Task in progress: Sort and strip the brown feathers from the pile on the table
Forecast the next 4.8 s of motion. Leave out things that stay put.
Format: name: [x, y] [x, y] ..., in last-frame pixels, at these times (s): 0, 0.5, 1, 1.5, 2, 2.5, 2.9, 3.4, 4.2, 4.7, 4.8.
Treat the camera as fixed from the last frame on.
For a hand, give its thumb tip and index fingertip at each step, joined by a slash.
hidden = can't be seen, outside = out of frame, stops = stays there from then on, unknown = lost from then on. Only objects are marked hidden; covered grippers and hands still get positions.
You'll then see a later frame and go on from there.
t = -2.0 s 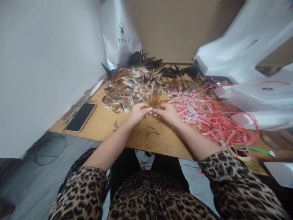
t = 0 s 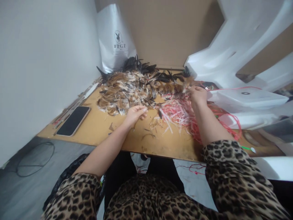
small bunch of brown feathers: hidden hidden hidden hidden hidden hidden [141, 102] [138, 102] [134, 101] [137, 100] [138, 100]
left hand: [147, 109]/[146, 109] [149, 111]/[148, 112] [149, 111]/[148, 112] [141, 105]/[142, 108] [126, 97]/[129, 104] [126, 97]/[129, 103] [136, 102]/[136, 104] [140, 106]/[140, 106] [135, 104]/[135, 104] stops
right hand: [187, 86]/[187, 90] [182, 92]/[182, 93] [185, 93]/[186, 95] [184, 90]/[183, 90] [146, 108]/[147, 109] [142, 110]/[143, 109] [143, 102]/[143, 103] [138, 102]/[139, 103] [141, 105]/[142, 106] stops

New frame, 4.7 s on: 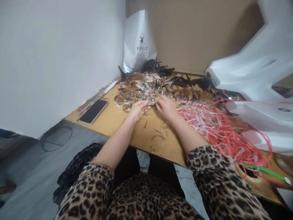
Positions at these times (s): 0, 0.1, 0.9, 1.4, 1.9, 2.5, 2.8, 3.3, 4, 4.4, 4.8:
small bunch of brown feathers: [152, 100] [152, 101] [152, 100] [154, 101] [153, 102] [143, 96] [142, 96] [136, 92] [136, 92] [141, 94] [143, 95]
left hand: [148, 102]/[149, 102] [149, 103]/[149, 103] [151, 104]/[152, 104] [152, 106]/[153, 106] [155, 108]/[154, 108] [144, 100]/[143, 100] [144, 99]/[142, 100] [137, 97]/[136, 96] [137, 97]/[137, 97] [142, 99]/[142, 99] [144, 100]/[143, 100]
right hand: [157, 104]/[156, 104] [156, 104]/[155, 105] [151, 102]/[155, 105] [152, 102]/[155, 106] [152, 103]/[156, 107] [165, 100]/[165, 101] [164, 102]/[164, 101] [155, 96]/[158, 95] [153, 105]/[151, 103] [163, 105]/[162, 103] [160, 110]/[160, 112]

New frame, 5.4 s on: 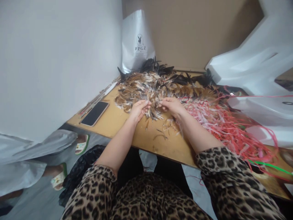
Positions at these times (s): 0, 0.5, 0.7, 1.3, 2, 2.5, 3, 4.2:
small bunch of brown feathers: [149, 98] [154, 101] [154, 101] [154, 101] [150, 97] [151, 97] [152, 98] [155, 99]
left hand: [149, 102]/[148, 102] [153, 105]/[154, 105] [154, 105]/[154, 105] [155, 106]/[155, 106] [151, 102]/[150, 103] [151, 103]/[151, 103] [152, 104]/[152, 104] [152, 105]/[151, 105]
right hand: [159, 102]/[161, 104] [156, 101]/[159, 103] [156, 101]/[159, 103] [156, 101]/[158, 104] [157, 111]/[158, 112] [159, 107]/[160, 108] [159, 105]/[162, 104] [160, 101]/[161, 100]

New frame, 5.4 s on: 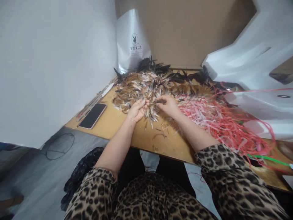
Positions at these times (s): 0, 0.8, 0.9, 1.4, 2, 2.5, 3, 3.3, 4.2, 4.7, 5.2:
left hand: [145, 102]/[145, 101] [148, 103]/[148, 102] [149, 104]/[150, 103] [151, 105]/[151, 104] [150, 104]/[150, 104] [148, 102]/[148, 103] [149, 104]/[149, 104] [151, 105]/[151, 105] [153, 106]/[153, 107] [155, 108]/[155, 108] [150, 104]/[150, 104]
right hand: [157, 105]/[156, 100] [154, 101]/[157, 103] [154, 100]/[156, 103] [152, 102]/[154, 103] [152, 103]/[153, 104] [153, 112]/[154, 114] [153, 104]/[157, 106] [153, 103]/[156, 104] [152, 103]/[154, 105] [151, 104]/[154, 106] [151, 106]/[151, 99]

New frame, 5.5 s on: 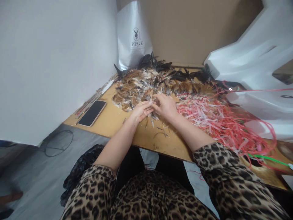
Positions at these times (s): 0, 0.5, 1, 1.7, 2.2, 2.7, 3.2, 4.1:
right hand: [152, 104]/[152, 97] [157, 112]/[158, 113] [158, 111]/[159, 111] [161, 99]/[163, 99] [156, 99]/[159, 99] [156, 99]/[158, 99] [154, 102]/[156, 103] [160, 108]/[162, 109]

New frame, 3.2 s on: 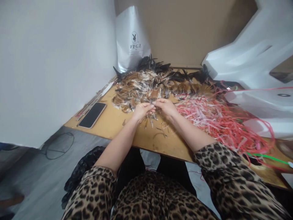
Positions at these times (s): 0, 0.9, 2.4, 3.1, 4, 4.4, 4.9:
small bunch of brown feathers: [153, 97] [149, 95] [153, 97] [145, 95] [150, 97] stops
left hand: [155, 106]/[154, 107] [150, 103]/[150, 103] [154, 105]/[153, 106] [145, 100]/[146, 100] [150, 103]/[151, 104] stops
right hand: [153, 103]/[154, 104] [159, 108]/[161, 109] [152, 102]/[155, 104] [151, 110]/[153, 112] [154, 100]/[156, 101] [152, 101]/[154, 102] [154, 109]/[155, 109]

